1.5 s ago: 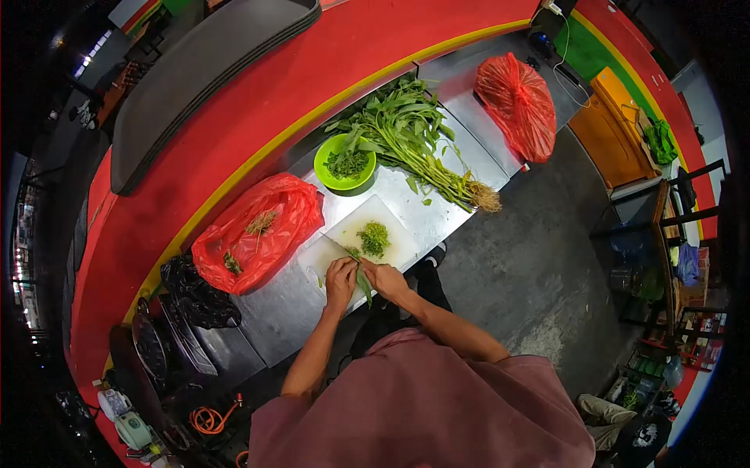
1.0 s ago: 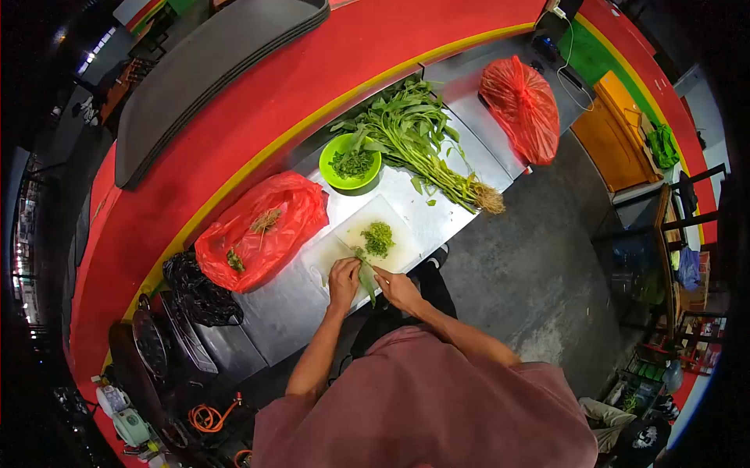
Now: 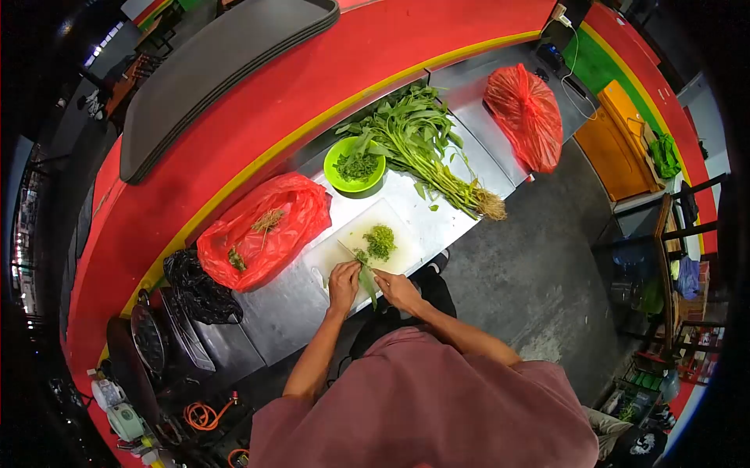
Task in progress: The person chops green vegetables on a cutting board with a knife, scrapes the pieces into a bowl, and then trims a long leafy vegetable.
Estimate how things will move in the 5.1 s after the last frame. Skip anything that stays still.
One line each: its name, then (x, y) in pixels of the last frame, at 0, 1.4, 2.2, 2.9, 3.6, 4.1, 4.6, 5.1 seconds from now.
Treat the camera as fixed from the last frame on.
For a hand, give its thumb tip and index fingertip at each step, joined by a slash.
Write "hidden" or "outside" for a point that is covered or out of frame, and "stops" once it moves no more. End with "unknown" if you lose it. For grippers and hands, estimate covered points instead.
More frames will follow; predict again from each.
small bunch of green leaves: (366, 281) (368, 281) (368, 282) (365, 285) (365, 285) (366, 284) (361, 276) (355, 268)
right hand: (377, 276)/(373, 266) (384, 282)/(379, 273) (368, 270)/(364, 258) (382, 274)/(381, 265) (373, 290)/(382, 289) (376, 284)/(383, 289) (370, 287)/(376, 292) (379, 279)/(379, 266)

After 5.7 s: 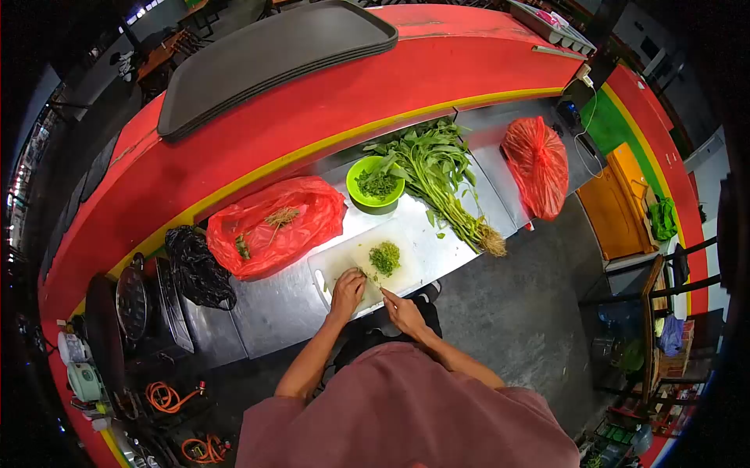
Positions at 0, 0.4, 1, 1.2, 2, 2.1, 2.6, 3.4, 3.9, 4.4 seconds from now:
kitchen knife: (369, 277) (368, 276) (362, 269) (363, 272) (366, 273) (366, 273) (357, 264) (356, 265) (358, 268) (360, 269)
right hand: (386, 297)/(384, 287) (387, 296)/(383, 285) (379, 283)/(375, 277) (380, 287)/(378, 281) (383, 292)/(382, 284) (383, 292)/(382, 284) (374, 281)/(370, 273) (372, 281)/(369, 271) (374, 286)/(371, 274) (375, 287)/(373, 278)

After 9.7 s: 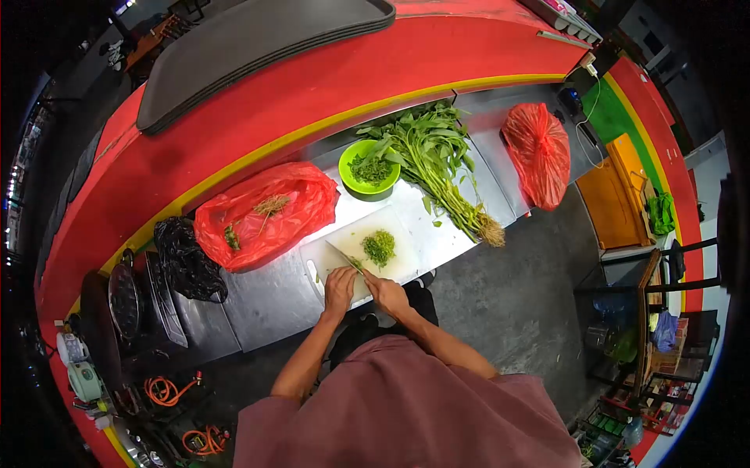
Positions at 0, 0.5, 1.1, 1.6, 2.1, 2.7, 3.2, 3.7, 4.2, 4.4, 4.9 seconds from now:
kitchen knife: (348, 259) (367, 257) (367, 263) (364, 261) (361, 257) (355, 253) (356, 254) (358, 257) (358, 259) (355, 254) (354, 254)
right hand: (368, 281)/(365, 268) (383, 276)/(381, 266) (382, 284)/(382, 274) (381, 285)/(379, 275) (378, 276)/(375, 267) (371, 272)/(370, 263) (372, 273)/(370, 262) (372, 277)/(371, 265) (374, 280)/(372, 270) (369, 273)/(366, 262) (370, 274)/(368, 263)

